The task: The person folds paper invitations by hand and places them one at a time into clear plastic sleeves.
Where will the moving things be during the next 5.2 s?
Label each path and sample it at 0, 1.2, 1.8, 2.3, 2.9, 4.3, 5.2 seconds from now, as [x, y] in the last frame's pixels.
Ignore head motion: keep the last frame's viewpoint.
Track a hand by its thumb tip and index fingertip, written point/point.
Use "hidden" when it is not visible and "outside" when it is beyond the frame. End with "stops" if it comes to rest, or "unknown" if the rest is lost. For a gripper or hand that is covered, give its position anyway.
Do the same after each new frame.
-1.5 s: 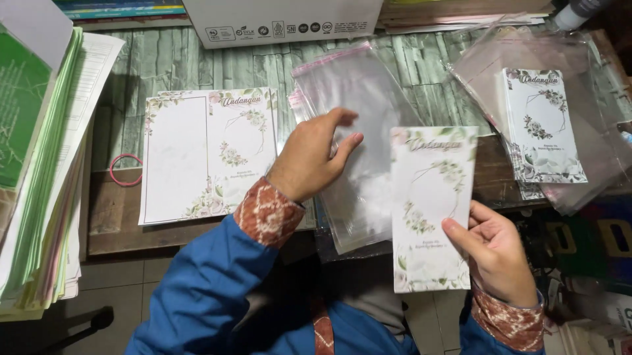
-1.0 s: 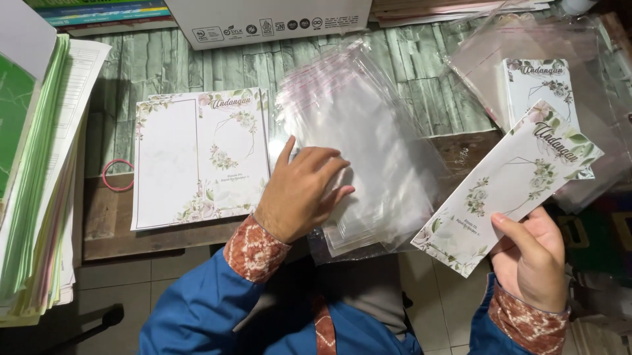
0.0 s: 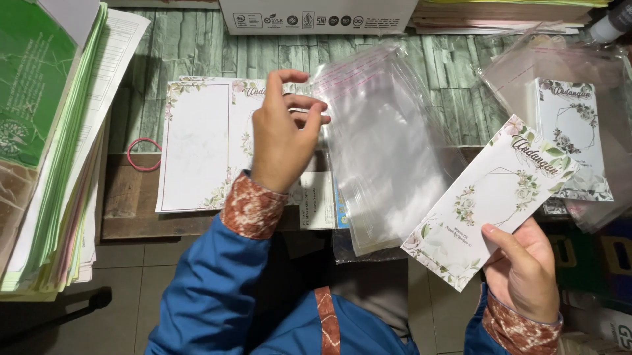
folded floral invitation: [490, 202] [343, 165] [353, 16] [278, 43] [281, 93] [338, 62] [288, 124]
clear plastic sleeve: [380, 153] [213, 196] [228, 205] [231, 209] [221, 220] [233, 192] [241, 195]
left hand: [318, 104]/[306, 83] [207, 148]/[170, 126] [216, 161]/[212, 150] [230, 153]/[230, 146] [222, 147]/[223, 150] [228, 132]/[231, 130] [231, 113]/[230, 112]
right hand: [490, 227]/[492, 188] [343, 190]/[349, 152] [356, 26]/[352, 1] [285, 53]/[283, 34] [291, 87]/[285, 71] [347, 84]/[346, 75] [296, 131]/[295, 107]

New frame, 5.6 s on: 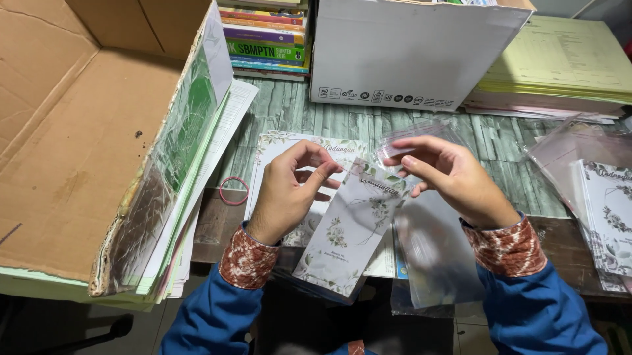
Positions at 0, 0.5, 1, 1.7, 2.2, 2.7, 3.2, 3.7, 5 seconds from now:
folded floral invitation: [351, 229] [361, 228] [369, 178] [414, 189] [406, 185] [392, 171] [411, 186] [407, 178] [585, 222]
clear plastic sleeve: [348, 232] [361, 224] [367, 175] [414, 189] [406, 185] [393, 171] [411, 186] [407, 178] [591, 224]
left hand: [337, 161]/[332, 164] [334, 133]/[330, 136] [310, 151]/[287, 137] [350, 170]/[342, 167] [379, 126]/[375, 138] [368, 124]/[369, 130] [361, 126]/[356, 130] [442, 118]/[418, 74] [577, 242]/[551, 217]
right hand: [402, 159]/[391, 144] [416, 174]/[412, 169] [416, 202]/[412, 187] [460, 184]/[454, 171] [470, 174]/[468, 163] [427, 180]/[427, 159] [453, 175]/[453, 173] [417, 157]/[411, 154] outside

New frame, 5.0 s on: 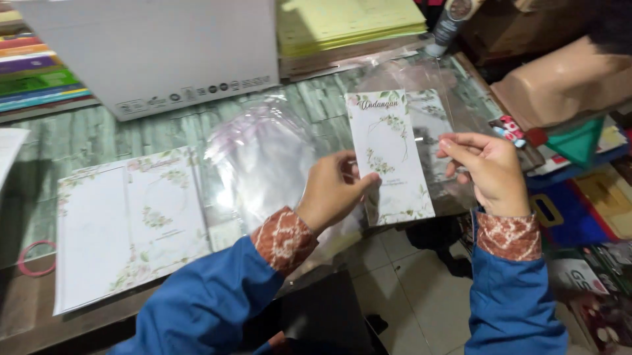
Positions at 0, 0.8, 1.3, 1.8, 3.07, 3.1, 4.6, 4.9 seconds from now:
folded floral invitation: [389, 158] [426, 136] [427, 136] [433, 133] [427, 135] stops
clear plastic sleeve: [393, 158] [429, 136] [429, 136] [435, 134] [429, 135] stops
left hand: [382, 179]/[365, 163] [432, 193]/[399, 137] [429, 193]/[402, 151] [448, 167]/[404, 132] [453, 202]/[409, 162] [454, 203]/[410, 162] [144, 257]/[137, 216] [105, 234]/[49, 215]
right hand: [442, 141]/[444, 137] [472, 133]/[485, 120] [480, 145]/[486, 130] [481, 141]/[489, 124] [518, 149]/[509, 138] [518, 152]/[508, 140] [139, 279]/[142, 227] [159, 285]/[154, 243]

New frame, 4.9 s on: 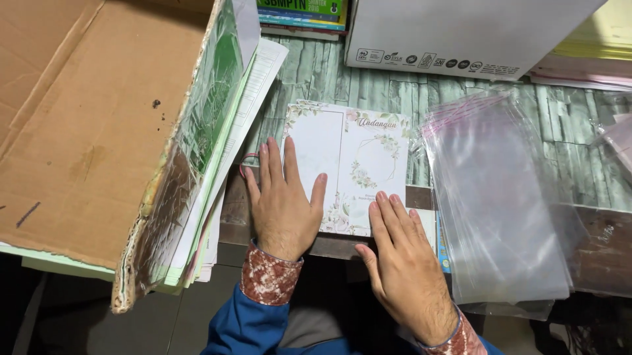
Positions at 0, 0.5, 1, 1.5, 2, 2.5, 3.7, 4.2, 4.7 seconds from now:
floral invitation sheet: [342, 170] [342, 170] [342, 170] [342, 170] [342, 170] [342, 170] [374, 188] [406, 213] [424, 194]
left hand: [323, 175]/[287, 138] [391, 201]/[396, 160] [422, 170]/[444, 161] [493, 193]/[512, 190] [378, 264]/[365, 200] [364, 158]/[353, 112] [424, 150]/[424, 73] [345, 231]/[330, 208] [299, 241]/[277, 179]
right hand: [358, 246]/[370, 205] [456, 253]/[460, 211] [526, 278]/[535, 248] [478, 274]/[522, 236] [511, 208]/[509, 210] [497, 208]/[493, 209] [432, 198]/[474, 229] [473, 232]/[460, 216] [520, 276]/[509, 288]

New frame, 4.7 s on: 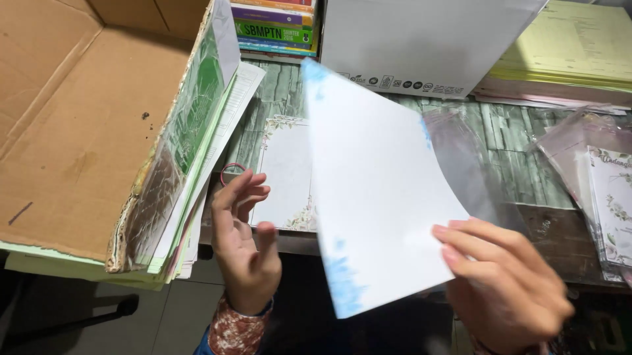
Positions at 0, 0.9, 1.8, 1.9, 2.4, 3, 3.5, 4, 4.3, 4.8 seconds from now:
floral invitation sheet: [380, 192] [332, 238] [327, 248] [327, 248] [358, 310] [381, 336] outside outside outside [389, 344]
left hand: [265, 224]/[248, 177] [324, 220]/[314, 185] [340, 267]/[334, 203] [343, 272]/[325, 196] [346, 278]/[355, 244] [367, 311]/[367, 289] [374, 330]/[374, 305] [381, 341]/[385, 319] [381, 338]/[383, 315] [375, 309]/[370, 285]
right hand: [445, 246]/[441, 259] [400, 257]/[396, 252] [388, 240]/[388, 237] [385, 245]/[385, 240] [394, 264]/[396, 255] [392, 297]/[402, 300] [387, 321]/[394, 334] [396, 329]/[405, 347] [394, 327]/[404, 345] [389, 304]/[402, 321]

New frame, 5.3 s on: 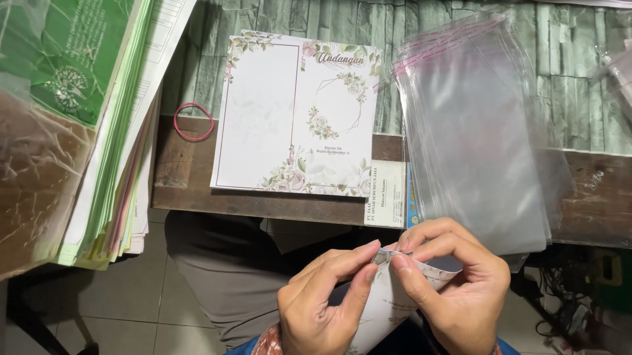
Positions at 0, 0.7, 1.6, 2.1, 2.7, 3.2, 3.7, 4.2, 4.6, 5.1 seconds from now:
floral invitation sheet: [390, 298] [392, 288] [388, 285] [411, 234] [433, 217] [435, 214] [401, 204] [338, 150] [320, 137] [317, 128]
left hand: [373, 266]/[372, 248] [381, 261]/[374, 245] [386, 259]/[377, 252] [359, 237]/[369, 210] [360, 219]/[367, 186] [364, 206]/[368, 179] [331, 181]/[336, 163] [278, 132]/[276, 119] [256, 121]/[268, 119] [272, 149]/[279, 139]
right hand: [397, 251]/[409, 271] [401, 247]/[411, 264] [392, 245]/[393, 239] [499, 182]/[496, 186] [545, 167]/[537, 171] [553, 170]/[540, 177] [502, 169]/[505, 160] [407, 110]/[408, 113] [380, 88]/[382, 84] [378, 89]/[379, 86]

